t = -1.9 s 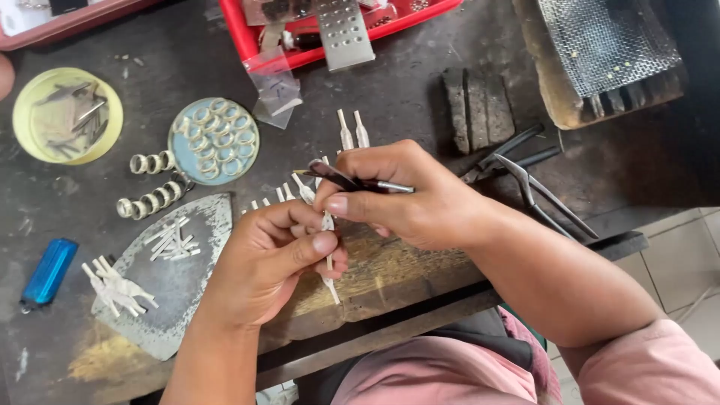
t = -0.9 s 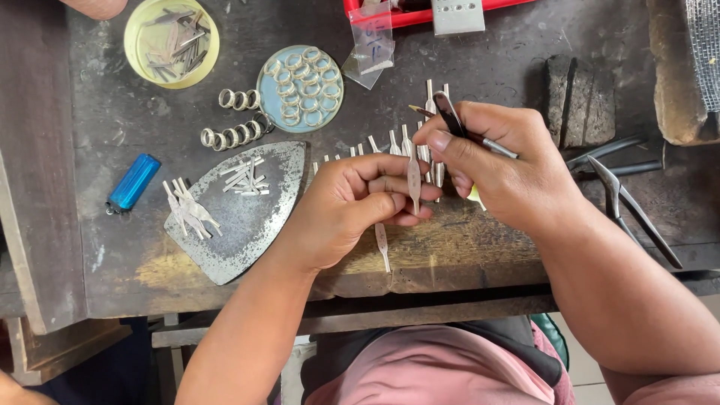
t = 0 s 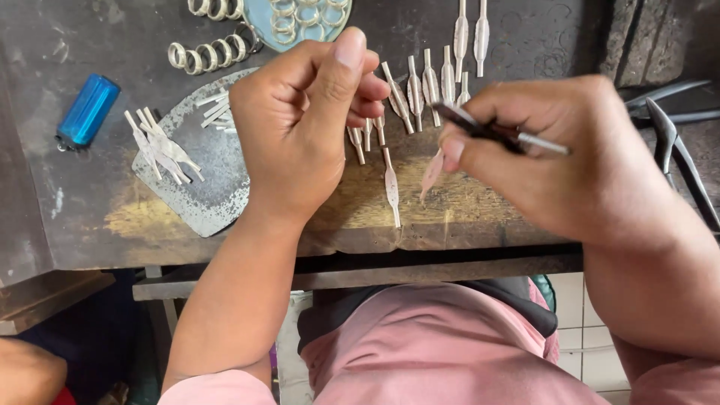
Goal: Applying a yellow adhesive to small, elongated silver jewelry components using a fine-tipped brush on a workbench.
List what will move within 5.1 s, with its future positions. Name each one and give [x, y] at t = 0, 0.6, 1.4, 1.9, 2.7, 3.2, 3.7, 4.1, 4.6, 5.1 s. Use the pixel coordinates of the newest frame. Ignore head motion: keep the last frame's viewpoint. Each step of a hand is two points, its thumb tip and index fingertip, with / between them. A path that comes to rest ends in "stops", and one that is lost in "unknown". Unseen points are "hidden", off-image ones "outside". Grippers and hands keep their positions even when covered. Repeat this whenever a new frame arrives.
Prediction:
fine-tipped brush: [504, 132] [511, 167] [598, 100] [663, 149] [610, 152] [614, 151] [599, 152] [589, 148] [597, 146] [507, 182]
black tweezers: [475, 126] [493, 158] [546, 103] [559, 111] [573, 116] stops
left hand: [351, 49]/[379, 71] [344, 70]/[377, 84] [444, 234]/[432, 213] [441, 230]/[428, 217] [442, 235]/[431, 222] [440, 232]/[430, 222] [453, 239]/[439, 219] [455, 237]/[438, 214] [448, 236]/[431, 220] [443, 238]/[428, 219]
right hand: [452, 142]/[446, 165] [462, 164]/[467, 156] [567, 119]/[567, 89] [630, 155]/[643, 110] [600, 147]/[595, 144] [602, 151]/[608, 144] [588, 150]/[598, 146] [576, 143]/[582, 143] [584, 142]/[595, 139] [491, 184]/[500, 179]

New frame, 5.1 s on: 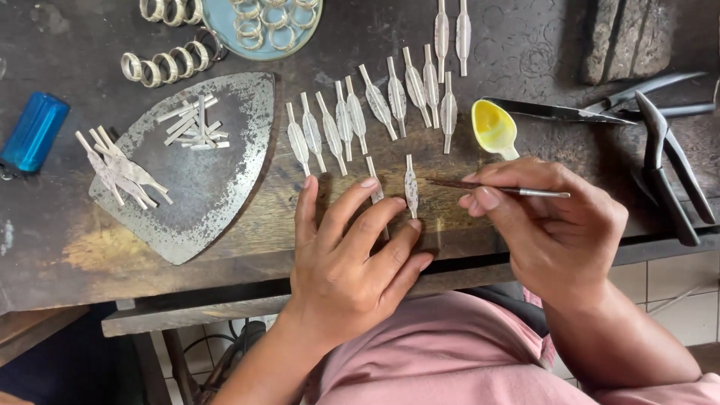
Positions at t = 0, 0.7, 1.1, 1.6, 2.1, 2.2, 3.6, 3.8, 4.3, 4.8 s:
fine-tipped brush: [495, 188] [487, 193] [488, 197] [584, 145] [575, 145] [583, 146] [497, 199] [568, 168] [574, 145] [557, 173]
right hand: [478, 190]/[487, 185] [472, 193]/[478, 190] [472, 194]/[476, 195] [576, 140]/[585, 137] [565, 141]/[574, 141] [576, 142]/[580, 136] [483, 200]/[490, 193] [576, 171]/[566, 164] [572, 138]/[574, 138] [562, 174]/[563, 161]

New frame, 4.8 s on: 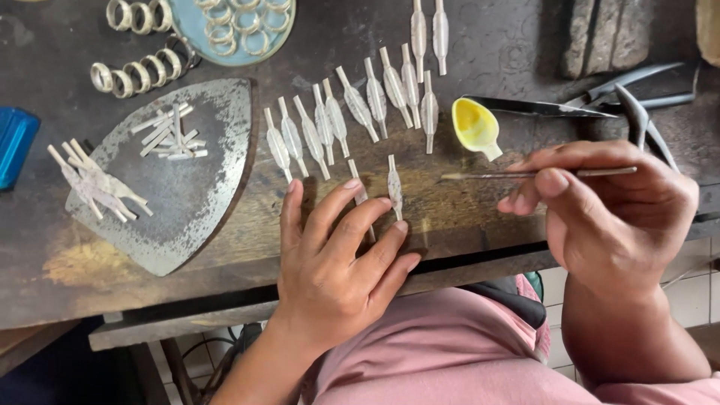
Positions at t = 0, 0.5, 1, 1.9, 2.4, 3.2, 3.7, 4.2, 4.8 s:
fine-tipped brush: [538, 173] [470, 197] [473, 207] [554, 145] [475, 209] [469, 196] [465, 188] [465, 193] [556, 148]
right hand: [543, 174]/[544, 160] [466, 201]/[469, 192] [470, 207]/[468, 200] [554, 141]/[559, 138] [467, 212]/[470, 200] [465, 200]/[470, 189] [466, 191]/[464, 180] [461, 192]/[464, 184] [556, 144]/[559, 141]

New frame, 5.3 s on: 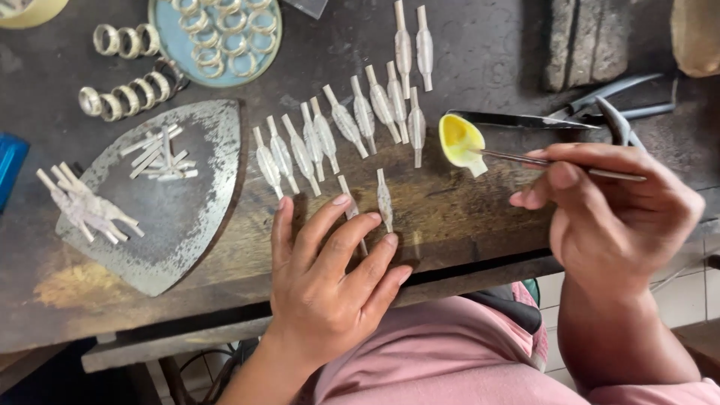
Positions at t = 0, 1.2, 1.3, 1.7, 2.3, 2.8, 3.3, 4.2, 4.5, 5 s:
fine-tipped brush: [556, 164] [454, 204] [455, 199] [456, 210] [457, 221] [457, 219] [475, 205] [490, 222] [481, 257] [525, 238]
left hand: [409, 263]/[391, 247] [403, 261]/[384, 243] [404, 262]/[384, 243] [405, 262]/[385, 242] [405, 261]/[385, 242] [406, 260]/[386, 242] [398, 262]/[385, 252] [371, 270]/[359, 283] [377, 273]/[368, 293] [384, 236]/[369, 249]
right hand: [558, 163]/[558, 156] [450, 205]/[454, 197] [456, 200]/[456, 192] [454, 207]/[454, 201] [449, 218]/[449, 219] [451, 214]/[452, 222] [472, 207]/[474, 201] [487, 227]/[466, 206] [488, 256]/[480, 262] [497, 220]/[475, 198]

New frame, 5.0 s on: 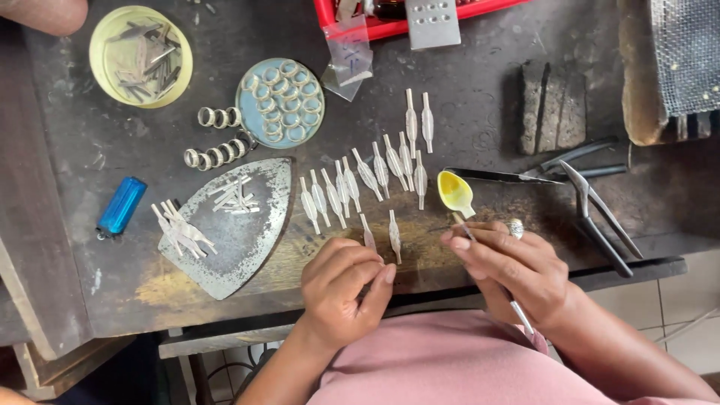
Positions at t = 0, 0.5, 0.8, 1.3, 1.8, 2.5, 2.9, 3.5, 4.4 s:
fine-tipped brush: [492, 270] [509, 186] [505, 182] [542, 190] [569, 217] [484, 301] [513, 285] [384, 195] [385, 202]
black tweezers: [501, 177] [501, 177] [481, 165] [514, 170] [544, 204] [473, 293] [514, 278] [405, 208] [403, 220]
left hand: [393, 264]/[382, 273] [380, 262]/[368, 274] [376, 263]/[366, 275] [384, 263]/[374, 274] [387, 271]/[374, 283] [411, 308]/[396, 277] [394, 302]/[382, 298] [242, 220]/[204, 196] [207, 200]/[203, 187]
right hand: [474, 256]/[457, 240] [500, 187]/[485, 168] [499, 177]/[481, 161] [509, 173]/[511, 162] [529, 205]/[541, 205] [441, 303]/[449, 288] [471, 291]/[470, 270] [351, 202]/[350, 187] [352, 207]/[354, 196]

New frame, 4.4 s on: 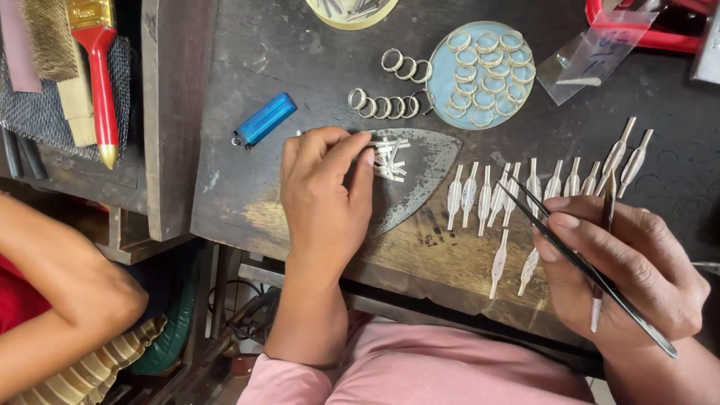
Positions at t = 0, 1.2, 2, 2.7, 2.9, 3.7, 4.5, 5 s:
fine-tipped brush: [604, 247] [610, 264] [583, 256] outside outside outside [637, 377] [603, 355]
black tweezers: [587, 267] [589, 276] [562, 269] outside outside outside [631, 380] [592, 363]
small thin silver strip: hidden hidden hidden hidden [514, 286] [532, 296] [563, 298] [548, 274]
left hand: [366, 152]/[369, 137] [364, 158]/[358, 154] [368, 154]/[359, 148] [485, 281]/[484, 275] [506, 288]/[506, 281] [521, 294]/[521, 299] [545, 333]/[528, 318] [547, 340]/[533, 319]
right hand: [548, 232]/[559, 223] [573, 262]/[583, 243] [578, 267]/[556, 232] [665, 345]/[665, 307] [617, 391]/[641, 369] [578, 378]/[581, 371] [594, 342]/[609, 339] [565, 321]/[581, 327]

